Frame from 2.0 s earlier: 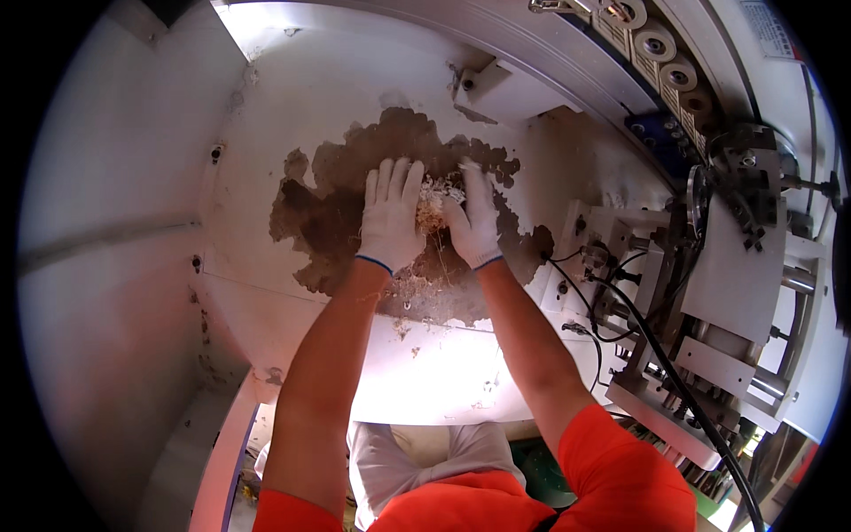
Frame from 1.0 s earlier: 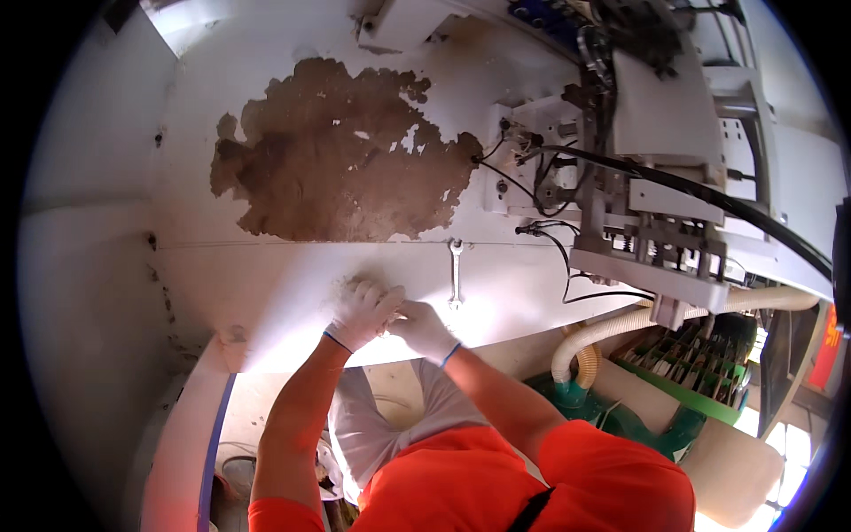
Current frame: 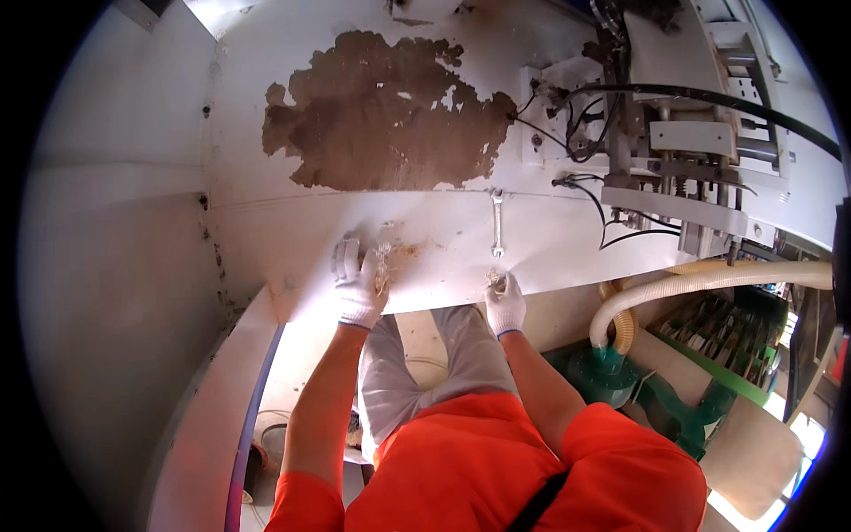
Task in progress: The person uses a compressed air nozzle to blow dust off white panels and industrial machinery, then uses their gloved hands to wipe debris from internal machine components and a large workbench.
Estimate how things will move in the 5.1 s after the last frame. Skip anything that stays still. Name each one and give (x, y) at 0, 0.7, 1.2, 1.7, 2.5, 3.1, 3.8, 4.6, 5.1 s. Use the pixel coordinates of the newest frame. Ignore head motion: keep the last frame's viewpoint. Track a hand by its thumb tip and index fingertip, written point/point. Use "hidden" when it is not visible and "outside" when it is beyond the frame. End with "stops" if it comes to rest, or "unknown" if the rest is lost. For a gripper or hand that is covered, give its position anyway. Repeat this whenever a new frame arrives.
clump of pale shavings: (376, 263) (418, 339) (278, 492) (156, 470) (80, 340) (82, 320) (76, 306) (83, 315) (86, 316)
left hand: (392, 275)/(380, 247) (415, 337)/(405, 317) (260, 470)/(262, 455) (135, 465)/(142, 442) (74, 321)/(79, 328) (79, 310)/(82, 321) (79, 293)/(81, 304) (84, 303)/(85, 310) (88, 309)/(89, 314)
right hand: (494, 283)/(498, 271) (428, 322)/(412, 322) (298, 522)/(253, 510) (161, 477)/(154, 467) (68, 165)/(82, 141) (81, 95)/(87, 99) outside/(209, 1) (169, 144)/(174, 141) (121, 59)/(132, 71)

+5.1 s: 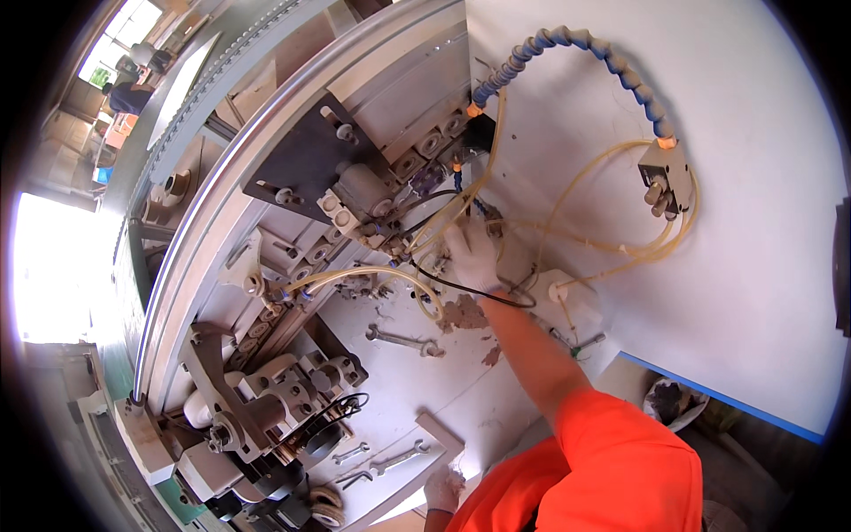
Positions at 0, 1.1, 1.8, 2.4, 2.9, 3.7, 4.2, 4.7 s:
clump of pale shavings: (451, 480) (450, 481) (452, 479) (451, 479) (452, 481) (450, 477) (449, 480) (445, 442)
left hand: (451, 473)/(453, 477) (447, 468)/(453, 478) (453, 467)/(458, 479) (446, 466)/(453, 478) (448, 468)/(455, 477) (447, 463)/(454, 471) (448, 467)/(453, 474) (441, 433)/(450, 438)
right hand: (451, 227)/(455, 238) (498, 214)/(494, 210) (470, 219)/(470, 221) (500, 213)/(494, 208) (446, 180)/(448, 176) (475, 165)/(469, 164) (511, 197)/(504, 197) (459, 397)/(460, 395)

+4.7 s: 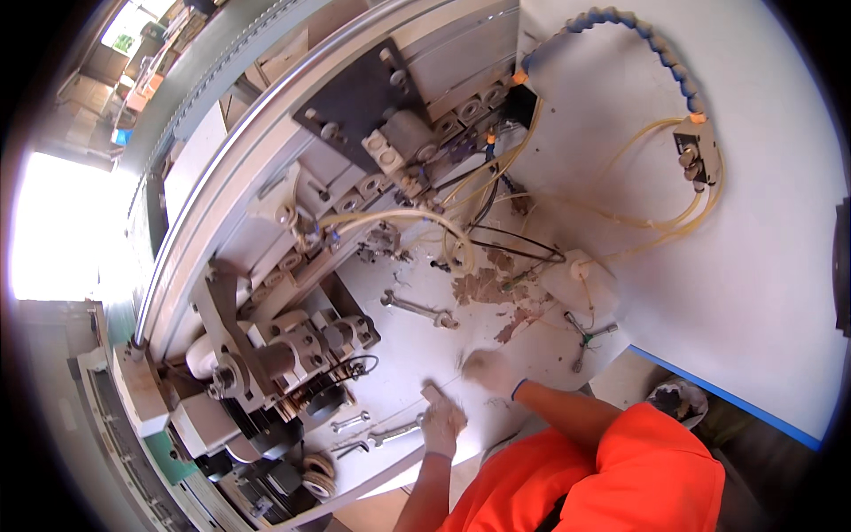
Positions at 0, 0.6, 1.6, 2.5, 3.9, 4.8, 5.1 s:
clump of pale shavings: (449, 415) (427, 428) (457, 463) (461, 463) (431, 413) (459, 410) (443, 369)
left hand: (446, 405)/(454, 411) (420, 418)/(422, 419) (454, 455)/(449, 458) (458, 457)/(454, 458) (433, 410)/(436, 403) (465, 406)/(457, 399) (463, 366)/(434, 348)
right hand: (469, 369)/(470, 368) (486, 348)/(482, 337) (459, 257)/(463, 251) (417, 283)/(426, 257) (409, 375)/(411, 377) (461, 270)/(459, 255) (489, 298)/(481, 272)

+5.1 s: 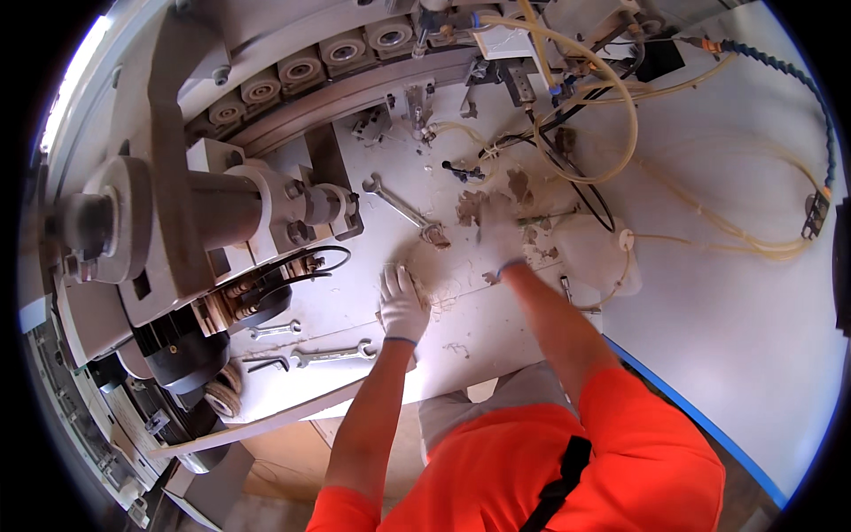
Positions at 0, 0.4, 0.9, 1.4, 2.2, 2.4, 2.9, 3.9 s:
clump of pale shavings: (408, 293) (443, 289) (433, 311) (474, 341) (498, 383) (474, 380) (407, 393) (547, 429)
left hand: (432, 296)/(407, 265) (456, 301)/(445, 266) (466, 331)/(441, 291) (478, 338)/(474, 324) (495, 368)/(511, 356) (481, 382)/(487, 367) (409, 390)/(413, 379) (553, 432)/(556, 419)
right hand: (486, 230)/(489, 198) (465, 274)/(458, 258) (470, 287)/(459, 262) (480, 348)/(474, 334) (496, 392)/(494, 376) (478, 358)/(476, 354) (406, 339)/(405, 310) (564, 422)/(558, 402)

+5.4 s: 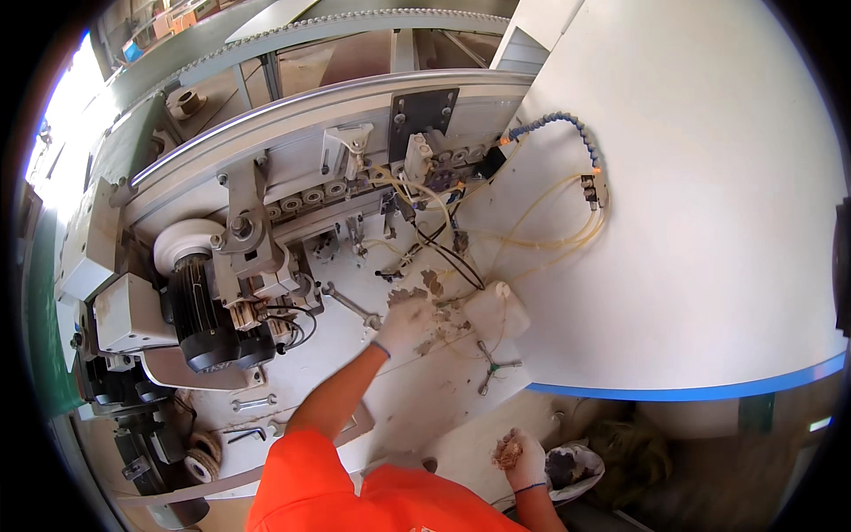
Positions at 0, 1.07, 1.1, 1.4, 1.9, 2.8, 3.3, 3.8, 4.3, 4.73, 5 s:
clump of pale shavings: (507, 452) (489, 404) (489, 407) (537, 422) (540, 436) (541, 420) (576, 447) (541, 388) (521, 410) (583, 477) (583, 477)
left hand: (425, 304)/(426, 304) (528, 437)/(537, 428) (532, 442)/(542, 434) (581, 499)/(593, 487) (636, 520)/(627, 507) (636, 494)/(640, 496) (633, 526)/(645, 501) (620, 471)/(623, 463) (622, 504)/(619, 497) (561, 496)/(556, 469) (624, 505)/(626, 476)
right hand: (520, 432)/(512, 433) (556, 416)/(532, 414) (561, 421)/(540, 418) (606, 465)/(602, 457) (618, 507)/(620, 496) (629, 521)/(645, 509) (643, 527)/(651, 507) (658, 518)/(644, 490) (601, 523)/(625, 511) (568, 506)/(584, 498) (577, 499)/(560, 482)

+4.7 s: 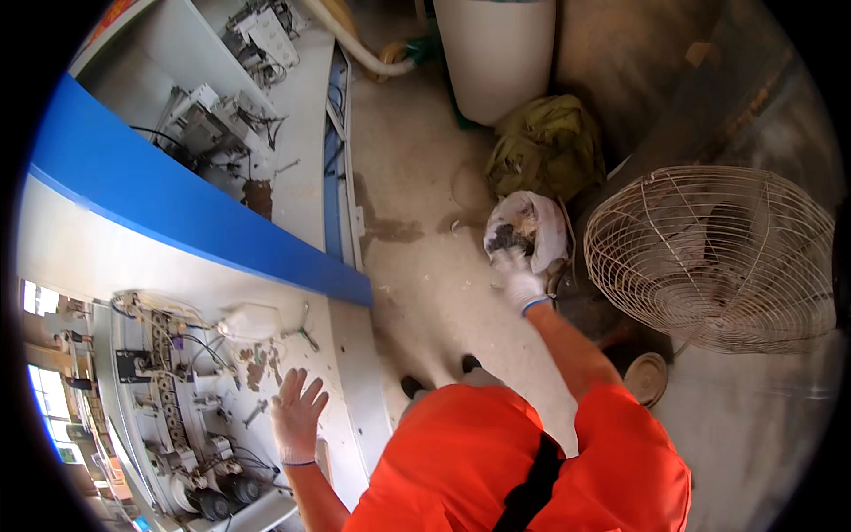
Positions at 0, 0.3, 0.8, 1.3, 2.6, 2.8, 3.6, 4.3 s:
left hand: (270, 392)/(296, 362) (281, 342)/(318, 289) (370, 344)/(405, 331) (362, 501)/(361, 471) outside outside outside unknown
right hand: (485, 290)/(489, 263) (428, 304)/(424, 305) (426, 325)/(420, 274) (351, 473)/(336, 473) outside outside outside unknown

